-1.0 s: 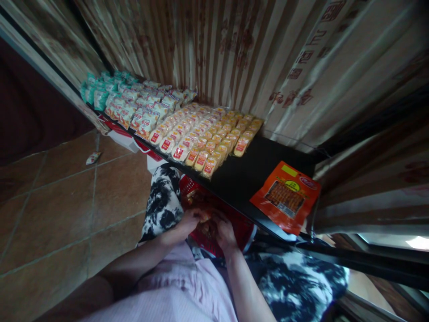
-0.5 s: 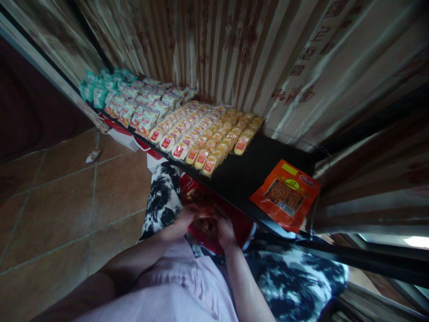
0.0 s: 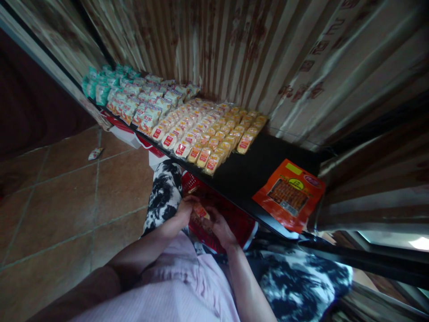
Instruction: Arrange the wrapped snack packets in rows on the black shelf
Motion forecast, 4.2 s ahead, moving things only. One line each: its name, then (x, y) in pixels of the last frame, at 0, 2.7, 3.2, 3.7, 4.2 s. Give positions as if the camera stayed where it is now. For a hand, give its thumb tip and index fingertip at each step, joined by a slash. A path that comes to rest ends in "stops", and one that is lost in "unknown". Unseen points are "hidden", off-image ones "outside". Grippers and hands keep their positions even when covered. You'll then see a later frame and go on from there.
yellow snack packet with red label: (201, 216) (202, 209) (211, 204) (225, 194) (237, 179)
left hand: (196, 205)/(197, 201) (201, 202)/(201, 202) (209, 201)/(207, 203) (215, 198)/(224, 199) (227, 189)/(237, 184)
right hand: (202, 218)/(204, 210) (209, 210)/(206, 208) (210, 213)/(213, 206) (225, 205)/(223, 197) (238, 187)/(234, 186)

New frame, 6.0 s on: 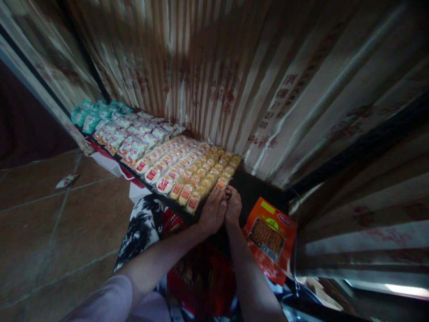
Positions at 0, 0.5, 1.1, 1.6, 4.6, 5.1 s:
left hand: (224, 203)/(226, 191) (222, 202)/(224, 190) (223, 203)/(225, 190) (224, 203)/(227, 193) (194, 251)/(195, 247) (190, 250)/(191, 241)

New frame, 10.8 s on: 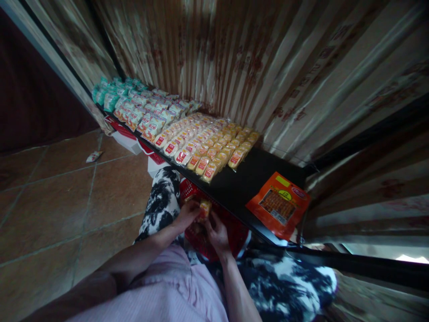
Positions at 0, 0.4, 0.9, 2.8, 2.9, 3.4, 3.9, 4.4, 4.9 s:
yellow snack packet with red label: (203, 211) (209, 209) (222, 198) (237, 163) stops
left hand: (203, 209)/(201, 210) (203, 210)/(205, 208) (215, 201)/(219, 196) (230, 181)/(239, 171) unknown
right hand: (206, 218)/(207, 210) (209, 219)/(211, 211) (224, 211)/(224, 204) (238, 168)/(237, 168) (238, 168)/(238, 167) (238, 166)/(241, 167) (240, 166)/(239, 167) (241, 167)/(242, 164) (239, 167)/(242, 160)

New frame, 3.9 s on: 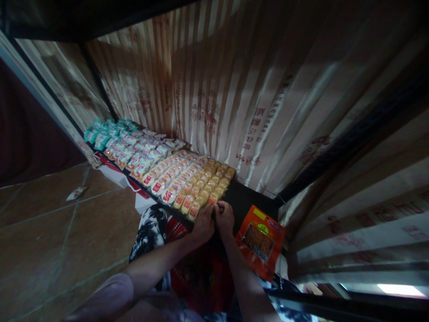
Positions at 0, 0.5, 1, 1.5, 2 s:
right hand: (217, 205)/(218, 204) (219, 205)/(220, 201) stops

